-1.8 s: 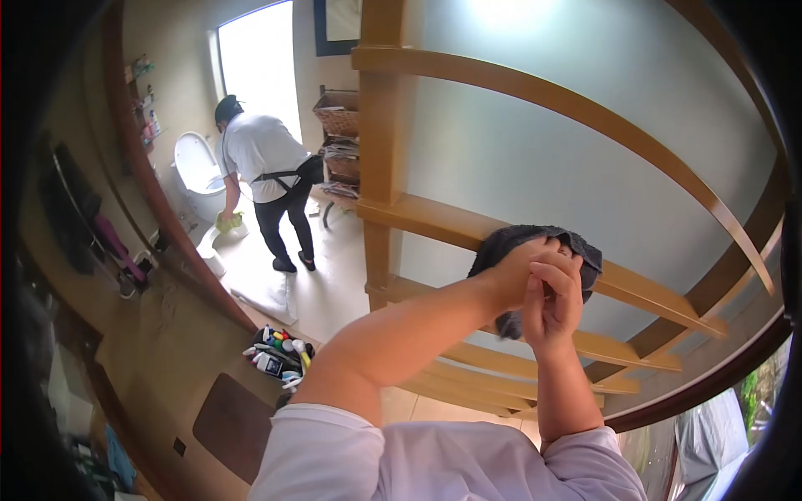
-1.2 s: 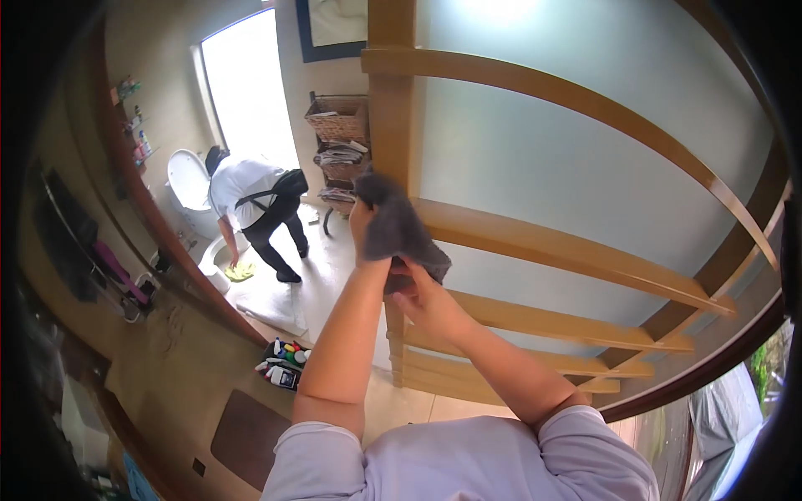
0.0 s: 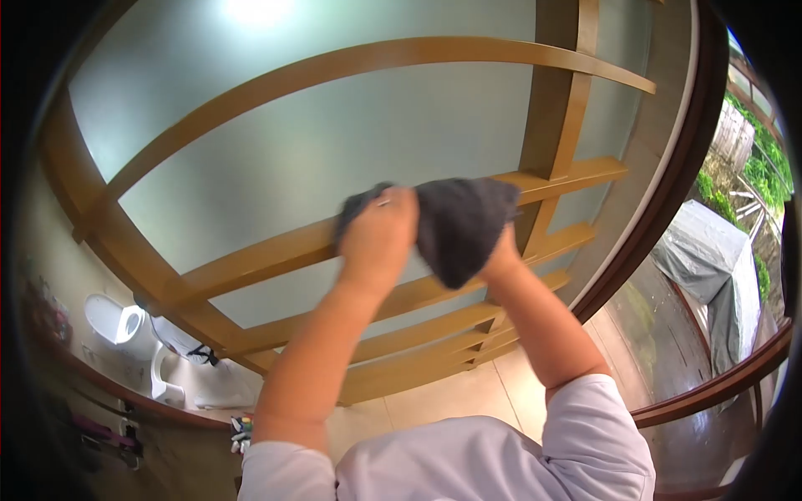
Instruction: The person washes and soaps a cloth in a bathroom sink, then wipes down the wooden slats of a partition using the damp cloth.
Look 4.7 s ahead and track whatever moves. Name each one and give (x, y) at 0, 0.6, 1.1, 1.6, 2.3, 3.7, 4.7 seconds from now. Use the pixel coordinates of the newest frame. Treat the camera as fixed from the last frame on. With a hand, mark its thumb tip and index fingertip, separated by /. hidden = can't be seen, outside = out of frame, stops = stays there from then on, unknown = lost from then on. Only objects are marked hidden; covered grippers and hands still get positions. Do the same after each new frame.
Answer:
dark gray cloth: (454, 223) (439, 232) (208, 295) (539, 217) (575, 185) (620, 199) (594, 177)
left hand: (400, 215)/(403, 199) (403, 225)/(401, 198) (181, 294)/(177, 270) (503, 199)/(506, 175) (552, 191)/(552, 144) (590, 232)/(601, 221) (585, 188)/(601, 172)
right hand: (429, 226)/(436, 210) (408, 229)/(401, 205) (202, 312)/(201, 296) (521, 204)/(521, 182) (546, 165)/(551, 154) (606, 189)/(613, 178) (602, 159)/(591, 154)

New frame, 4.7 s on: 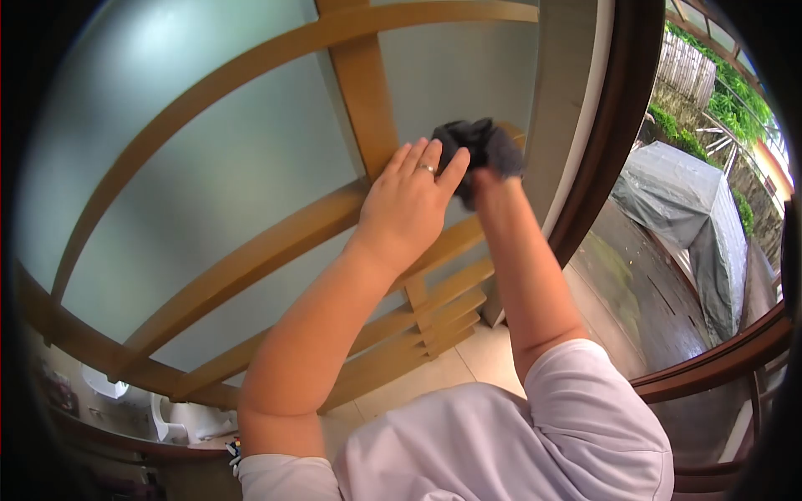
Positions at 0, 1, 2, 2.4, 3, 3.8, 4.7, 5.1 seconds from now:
dark gray cloth: (480, 150) (533, 157) (414, 259) (402, 243) (416, 254) (427, 255) (477, 280) (438, 252)
left hand: (433, 180)/(456, 151) (366, 204)/(385, 187) (388, 282)/(392, 272) (365, 245)/(356, 238) (391, 242)/(391, 228) (417, 254)/(400, 233) (452, 299)/(450, 272) (447, 287)/(444, 263)
right hand: (487, 125)/(469, 122) (532, 139)/(527, 124) (396, 255)/(396, 221) (367, 231)/(382, 211) (389, 248)/(383, 234) (405, 268)/(394, 241) (450, 287)/(446, 263) (437, 269)/(431, 243)

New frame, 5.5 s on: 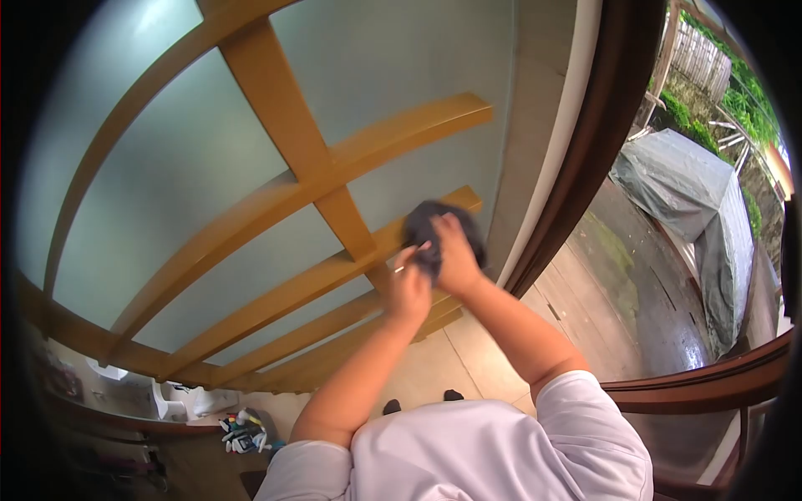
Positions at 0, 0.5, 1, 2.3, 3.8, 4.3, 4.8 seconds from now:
dark gray cloth: (430, 232) (492, 210) (410, 233) (447, 212) (337, 280) (335, 285) (379, 258)
left hand: (422, 271)/(422, 247) (474, 231)/(474, 227) (419, 254)/(425, 227) (452, 229)/(435, 195) (332, 282)/(314, 264) (329, 281)/(324, 260) (362, 257)/(357, 245)
right hand: (422, 259)/(421, 230) (476, 219)/(483, 206) (417, 255)/(405, 243) (457, 222)/(434, 210) (343, 328)/(345, 282) (303, 316)/(318, 285) (380, 262)/(359, 248)

